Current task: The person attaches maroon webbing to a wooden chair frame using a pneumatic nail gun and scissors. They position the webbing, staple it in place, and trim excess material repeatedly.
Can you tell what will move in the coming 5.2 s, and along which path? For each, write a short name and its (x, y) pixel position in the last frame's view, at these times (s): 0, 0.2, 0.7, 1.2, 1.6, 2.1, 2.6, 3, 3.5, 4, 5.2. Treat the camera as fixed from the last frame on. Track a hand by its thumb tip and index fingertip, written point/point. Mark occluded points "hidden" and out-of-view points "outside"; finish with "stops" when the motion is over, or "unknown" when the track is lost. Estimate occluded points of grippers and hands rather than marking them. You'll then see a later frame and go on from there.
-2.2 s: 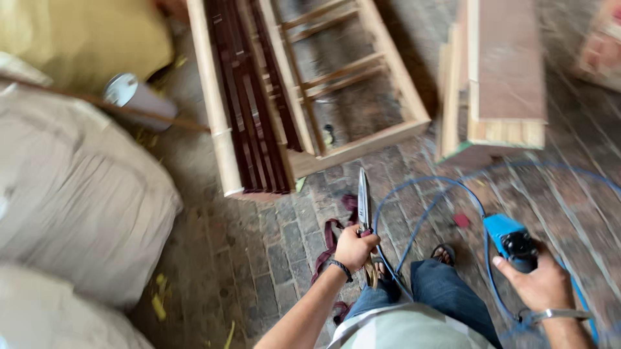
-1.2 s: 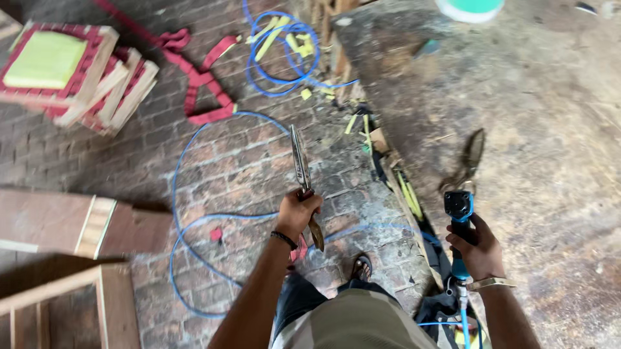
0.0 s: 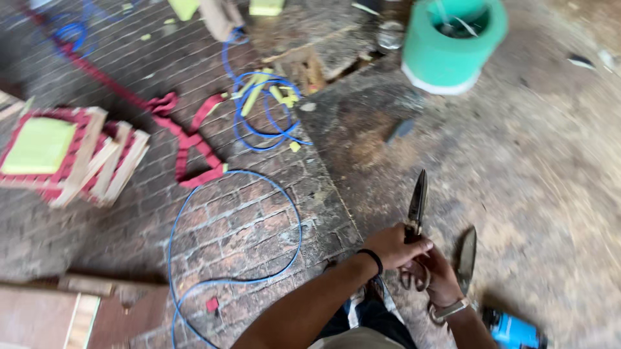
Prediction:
large metal scissors: (414, 233) (432, 208) (445, 201) hidden hidden hidden hidden hidden hidden hidden hidden
maroon webbing strip: (415, 240) (387, 239) (304, 304) outside outside outside outside outside outside outside outside
left hand: (431, 242)/(406, 236) (393, 225)/(381, 243) (304, 294)/(299, 283) outside outside outside outside outside outside outside outside
right hand: (409, 258)/(411, 237) (430, 226)/(435, 211) (376, 235)/(373, 221) outside outside outside outside outside outside outside outside

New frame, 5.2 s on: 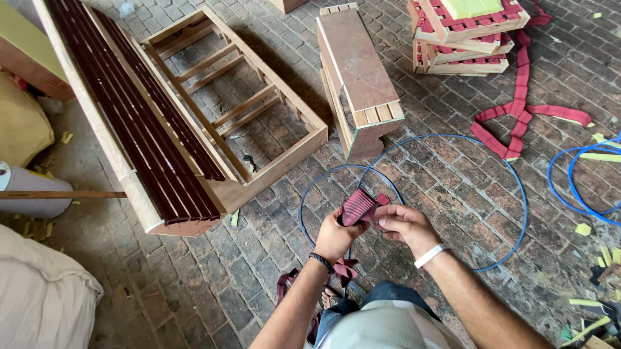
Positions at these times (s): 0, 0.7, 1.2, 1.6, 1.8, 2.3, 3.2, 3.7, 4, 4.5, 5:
maroon webbing strip: (357, 208) (313, 165) (330, 95) (327, 135) (336, 150) (369, 102) (360, 88) (358, 87) (348, 84) (320, 134) (298, 143)
L-shaped plywood panel: (357, 60) (357, 60) (357, 60) (359, 57) (357, 59) (356, 53) (357, 47) (355, 45) (354, 46) (320, 84) (276, 90)
left hand: (367, 226)/(362, 215) (327, 175)/(321, 172) (343, 96)/(336, 99) (331, 133)/(327, 136) (341, 146)/(337, 149) (366, 111)/(351, 104) (352, 93)/(347, 83) (359, 92)/(347, 88) (353, 86)/(346, 90) (324, 136)/(324, 139) (302, 143)/(304, 146)
right hand: (384, 221)/(380, 214) (377, 169)/(372, 168) (391, 108)/(393, 105) (379, 97)/(396, 84) (373, 100)/(396, 84) (374, 99)/(396, 81) (371, 87)/(395, 75) (374, 91)/(397, 80) (374, 86)/(396, 82) (337, 94)/(342, 95) (289, 118)/(286, 119)

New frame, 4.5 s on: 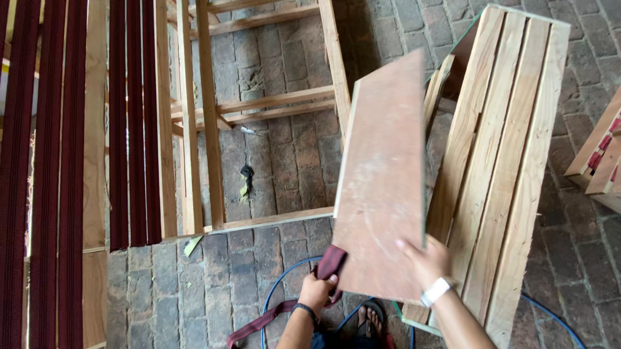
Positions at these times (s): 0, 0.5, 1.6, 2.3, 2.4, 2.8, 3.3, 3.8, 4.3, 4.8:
maroon webbing strip: (331, 264) (281, 270) (414, 286) (411, 287) (411, 311) outside outside hidden hidden hidden
L-shaped plywood panel: (383, 179) (301, 143) (301, 143) (301, 143) (301, 143) (301, 143) hidden hidden hidden hidden
slatted wooden chair frame: (490, 170) (490, 170) (497, 169) (484, 213) (491, 237) outside hidden hidden hidden hidden
left hand: (334, 278)/(333, 276) (287, 278)/(288, 281) (416, 297)/(405, 285) (407, 297)/(395, 296) (399, 321)/(385, 318) outside outside unknown
right hand: (397, 243)/(405, 242) (283, 231)/(281, 224) (510, 211)/(505, 215) (499, 192)/(467, 196) (486, 198)/(456, 203) (485, 335)/(443, 313) outside unknown

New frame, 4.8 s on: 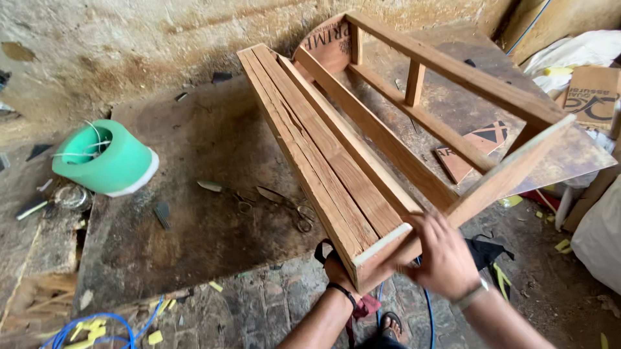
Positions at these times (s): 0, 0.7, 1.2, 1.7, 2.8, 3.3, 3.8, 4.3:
blue pneumatic nail gun: (330, 193) (322, 189) (271, 213) (230, 223) stops
large metal scissors: (229, 194) (229, 194) (222, 193) (189, 195) stops
large metal scissors: (287, 206) (287, 206) (242, 199) (204, 220) stops
maroon webbing strip: (363, 306) (369, 235) (304, 274) (250, 303) (413, 193) (422, 194) (427, 190) (400, 208)
slatted wooden chair frame: (388, 145) (419, 116) (392, 116) (356, 145) (340, 149) stops
left hand: (335, 244)/(359, 232) (355, 217)/(349, 200) (284, 239)/(283, 223) (248, 306)/(242, 296) (367, 208)/(364, 208) (368, 215)/(362, 215) (367, 202)/(360, 202) (344, 206)/(350, 201)
right hand: (392, 265)/(407, 209) (453, 201)/(451, 162) (405, 229)/(418, 207) (311, 259)/(325, 239) (450, 175)/(455, 173) (460, 167)/(471, 154) (474, 174)/(481, 170) (448, 227)/(439, 225)

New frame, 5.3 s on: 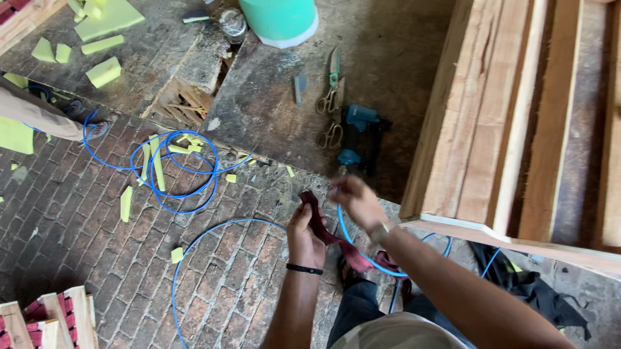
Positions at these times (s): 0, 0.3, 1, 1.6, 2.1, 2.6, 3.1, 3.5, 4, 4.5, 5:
blue pneumatic nail gun: (361, 136) (361, 132) (347, 199) outside outside outside outside outside outside outside outside
maroon webbing strip: (320, 223) (306, 227) (352, 257) outside outside (591, 287) (484, 164) outside outside outside outside
slatted wooden chair frame: (529, 121) (529, 121) (529, 121) (551, 121) (549, 115) (578, 123) (537, 92) outside (519, 95) (533, 128) (491, 147)
left hand: (307, 205)/(311, 201) (298, 214)/(303, 210) (341, 240)/(349, 244) outside outside (597, 282)/(571, 275) (487, 154)/(480, 152) outside outside outside outside
right hand: (332, 196)/(334, 186) (331, 153)/(350, 135) (349, 227)/(362, 206) outside outside outside outside outside outside outside outside

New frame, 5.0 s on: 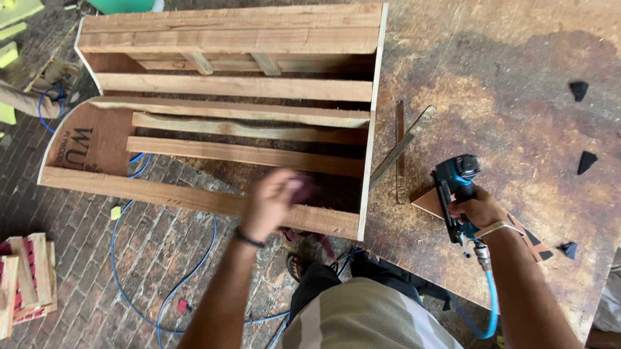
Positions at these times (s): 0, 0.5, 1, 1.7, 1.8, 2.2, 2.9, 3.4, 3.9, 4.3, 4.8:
blue pneumatic nail gun: (456, 192) (429, 226) (412, 219) (416, 205) (414, 206) (414, 210) (282, 240) (159, 242) (108, 221) (97, 211) (95, 206)
maroon webbing strip: (301, 189) (366, 204) (361, 207) (354, 200) (354, 200) (331, 211) (162, 230) (105, 196) (62, 172) (43, 163) (50, 158)
left hand: (296, 180)/(300, 179) (369, 193)/(372, 192) (370, 199)/(372, 200) (355, 185)/(354, 173) (357, 185)/(354, 175) (317, 237)/(310, 232) (98, 260)/(101, 238) (71, 212)/(61, 190) (29, 171)/(30, 167) (17, 155)/(23, 149) (14, 153)/(20, 149)
right hand: (449, 212)/(457, 196) (428, 250)/(427, 234) (411, 244)/(408, 221) (414, 230)/(406, 217) (414, 233)/(405, 220) (402, 232)/(408, 222) (270, 263)/(277, 261) (149, 251)/(155, 238) (95, 228)/(104, 223) (85, 215)/(100, 220) (80, 217)/(89, 226)

